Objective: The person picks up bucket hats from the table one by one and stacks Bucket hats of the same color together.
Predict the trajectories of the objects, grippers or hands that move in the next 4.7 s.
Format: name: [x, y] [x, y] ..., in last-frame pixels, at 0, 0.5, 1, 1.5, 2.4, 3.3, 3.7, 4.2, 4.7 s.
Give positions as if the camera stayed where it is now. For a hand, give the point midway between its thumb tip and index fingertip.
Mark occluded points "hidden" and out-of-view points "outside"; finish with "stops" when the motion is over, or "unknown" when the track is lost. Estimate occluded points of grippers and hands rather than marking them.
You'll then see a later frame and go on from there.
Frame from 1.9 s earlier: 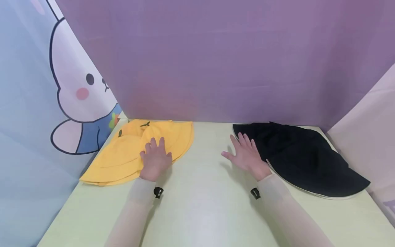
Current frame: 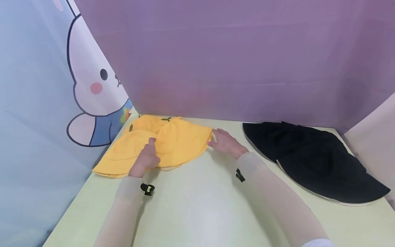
yellow bucket hat with sprout: [178, 141] [183, 145] [190, 148] [197, 148] [223, 154] [229, 165] stops
left hand: [154, 148] [157, 149] [161, 148] [166, 146] [192, 150] [198, 159] [204, 166] [205, 171] [192, 150]
right hand: [209, 135] [210, 138] [214, 143] [223, 146] [249, 154] [257, 168] [248, 169] [245, 174] [245, 175]

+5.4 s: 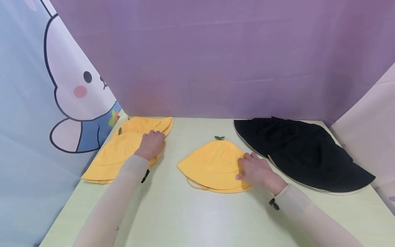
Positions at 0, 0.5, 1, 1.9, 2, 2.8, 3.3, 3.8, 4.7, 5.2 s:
yellow bucket hat with sprout: [120, 156] [121, 157] [133, 155] [156, 158] [155, 158] [163, 161] [161, 161] [159, 161] [160, 160] [168, 155]
left hand: [162, 141] [163, 142] [173, 146] [193, 160] [191, 159] [151, 142] [130, 153] [126, 159] [127, 158] [134, 152]
right hand: [238, 172] [237, 172] [238, 172] [237, 172] [237, 172] [206, 155] [193, 155] [188, 158] [192, 157] [201, 153]

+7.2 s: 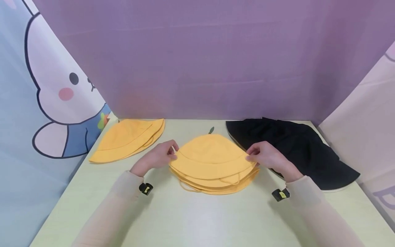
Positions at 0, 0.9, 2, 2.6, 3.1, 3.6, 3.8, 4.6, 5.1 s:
yellow bucket hat with sprout: [127, 139] [127, 139] [127, 139] [127, 139] [127, 139] [127, 138] [127, 138] [131, 137] [143, 138]
left hand: [175, 154] [180, 163] [181, 164] [175, 158] [161, 137] [154, 138] [153, 139] [156, 142] [160, 154]
right hand: [245, 157] [248, 165] [240, 168] stops

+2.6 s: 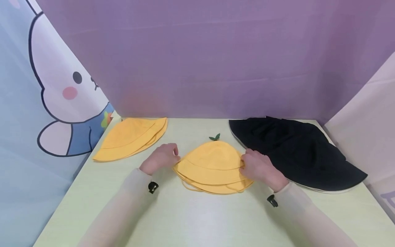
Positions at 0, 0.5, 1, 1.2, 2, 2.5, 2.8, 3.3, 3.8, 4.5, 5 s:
yellow bucket hat with sprout: [130, 138] [130, 138] [129, 138] [129, 137] [133, 136] [145, 138] [148, 139] [150, 140] stops
left hand: [177, 157] [163, 136] [157, 137] [156, 138] [158, 141] [162, 153] [163, 159] [159, 155] [139, 144] [114, 143] [113, 145]
right hand: [242, 168] [242, 168] [242, 169] [242, 168] [242, 169] [242, 169] [242, 169] [243, 160] [221, 146] [191, 136] [188, 140]

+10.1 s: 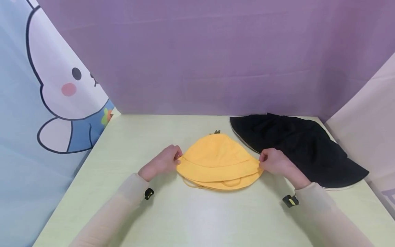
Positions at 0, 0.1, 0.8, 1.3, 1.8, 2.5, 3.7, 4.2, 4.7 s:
yellow bucket hat with sprout: [218, 161] [218, 160] [218, 160] [218, 161] [208, 158] [184, 146] [138, 136] stops
left hand: [179, 159] [180, 158] [213, 172] [212, 173] [203, 170] [179, 155] [137, 142] stops
right hand: [260, 165] [260, 164] [236, 168] [235, 167] [243, 162] [271, 149] [270, 151] [273, 151] [279, 150]

